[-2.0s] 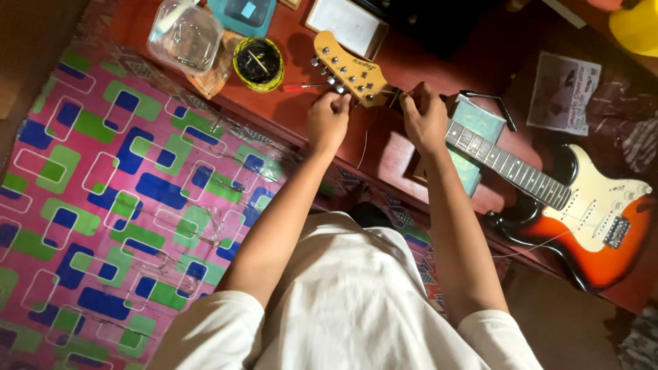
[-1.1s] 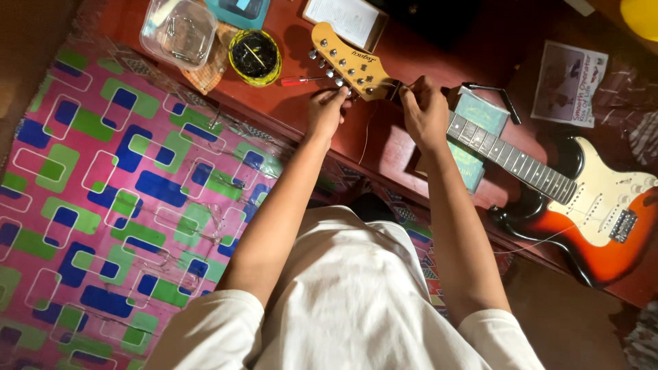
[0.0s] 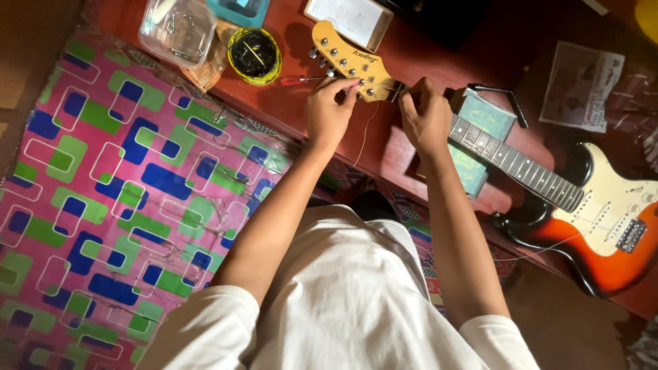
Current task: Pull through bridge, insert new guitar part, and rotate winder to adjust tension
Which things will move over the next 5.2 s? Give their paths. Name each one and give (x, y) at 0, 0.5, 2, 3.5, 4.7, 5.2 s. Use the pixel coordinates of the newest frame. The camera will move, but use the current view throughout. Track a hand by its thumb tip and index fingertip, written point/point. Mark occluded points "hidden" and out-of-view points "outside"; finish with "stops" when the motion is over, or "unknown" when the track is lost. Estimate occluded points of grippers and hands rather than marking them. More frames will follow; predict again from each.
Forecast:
thin metal guitar string: (403, 91) (403, 90) (405, 86) (377, 86) (376, 85) (373, 83)
left hand: (359, 88)/(360, 81) (361, 87)/(362, 80) (378, 87)/(382, 85) (361, 87)/(362, 81) stops
right hand: (400, 96)/(406, 98) (401, 94)/(408, 96) (406, 91)/(400, 86) (378, 94)/(374, 91) stops

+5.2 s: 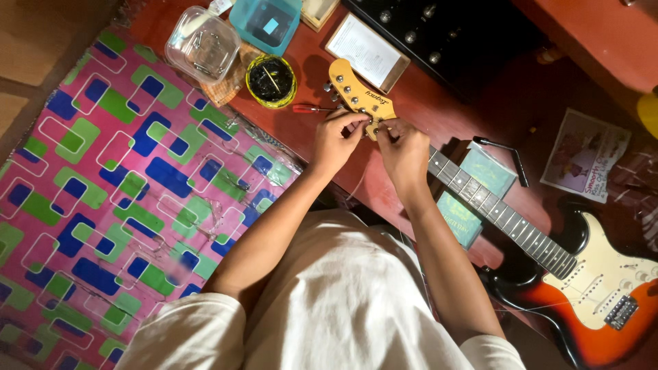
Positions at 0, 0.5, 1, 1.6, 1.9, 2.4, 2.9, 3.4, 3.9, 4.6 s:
thin metal guitar string: (379, 123) (378, 122) (385, 126) (391, 121) (396, 127) (415, 141) (415, 140) (408, 133) (419, 146) (427, 144)
left hand: (366, 124)/(369, 120) (366, 124)/(369, 117) (364, 123)/(369, 119) (364, 120)/(368, 120) (366, 120)/(364, 122) (311, 105)/(312, 103) (309, 104)/(309, 99) (315, 95)/(315, 90) (313, 101)/(313, 97) (321, 105)/(320, 103)
right hand: (381, 134)/(380, 128) (378, 132)/(379, 130) (385, 131)/(384, 123) (392, 126)/(388, 122) (397, 136)/(393, 127) (419, 150)/(414, 144) (418, 150)/(417, 141) (408, 148)/(409, 136) (418, 158)/(420, 151) (429, 147)/(432, 150)

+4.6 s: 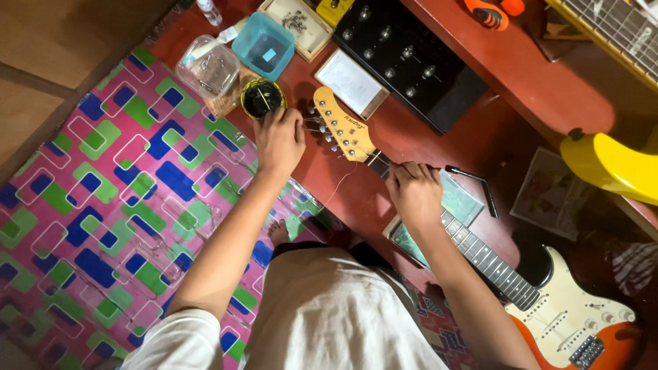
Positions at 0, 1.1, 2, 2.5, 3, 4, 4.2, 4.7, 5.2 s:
thin metal guitar string: (391, 168) (392, 161) (391, 198) (425, 219) (493, 252) (480, 258) (468, 244) (415, 191) (395, 170)
left hand: (300, 125)/(298, 124) (353, 156)/(356, 152) (368, 172)/(367, 167) (381, 183)/(407, 174) (473, 207)/(481, 207) (440, 202)/(448, 201) (427, 207)/(440, 199) (299, 147)/(305, 128) (295, 142)/(308, 130)
right hand: (393, 170)/(395, 173) (391, 168)/(394, 160) (389, 203)/(395, 206) (446, 222)/(441, 209) (496, 254)/(491, 258) (503, 266)/(520, 254) (489, 259)/(500, 239) (415, 198)/(417, 195) (392, 175)/(393, 169)

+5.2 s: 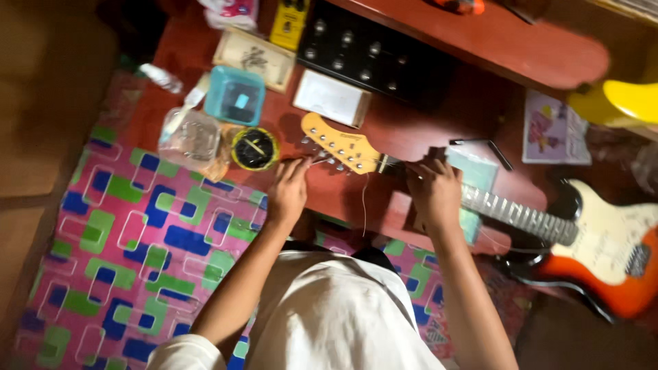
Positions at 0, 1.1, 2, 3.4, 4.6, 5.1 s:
thin metal guitar string: (409, 169) (407, 168) (449, 188) (492, 233) (431, 197) (450, 184)
orange plastic string winder: hidden hidden hidden (590, 170) (329, 183) (333, 175)
left hand: (302, 176)/(310, 161) (274, 185)/(282, 181) (435, 184)/(450, 175) (458, 201)/(467, 190) (339, 170)/(334, 168) (334, 192)/(329, 187)
right hand: (408, 174)/(408, 169) (405, 175)/(405, 171) (457, 189)/(462, 182) (585, 181)/(598, 180) (425, 195)/(426, 188) (458, 179)/(464, 159)

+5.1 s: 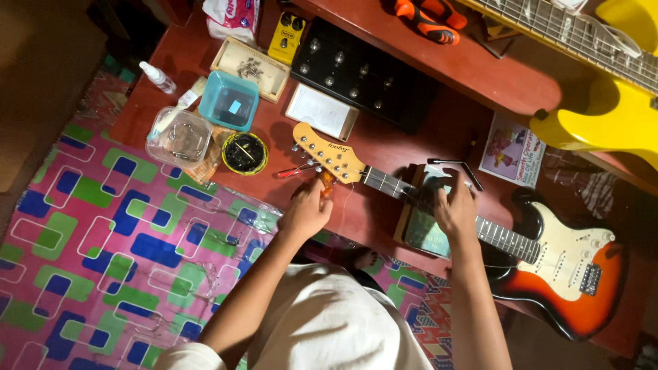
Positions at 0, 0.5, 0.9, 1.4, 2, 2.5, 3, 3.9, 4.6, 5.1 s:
thin metal guitar string: (434, 200) (439, 206) (438, 204) (433, 219) (478, 242) (461, 244) stops
orange plastic string winder: (326, 184) (319, 180) (315, 181) (346, 217) (480, 253) (554, 275) (536, 300) (392, 308) (423, 342) (511, 299)
left hand: (327, 200)/(321, 195) (318, 190)/(313, 188) (311, 186)/(308, 184) (344, 225)/(346, 218) (472, 262)/(472, 257) (560, 278)/(562, 270) (542, 303)/(545, 295) (396, 312)/(396, 301) (430, 343)/(429, 334) (512, 307)/(511, 295)
right hand: (442, 195)/(447, 177) (448, 200)/(449, 182) (443, 205)/(442, 190) (426, 229)/(430, 221) (475, 259)/(482, 254) (558, 295)/(562, 289) (542, 298)/(548, 289) (531, 291)/(537, 282) (537, 300)/(544, 288) (534, 316)/(545, 300)

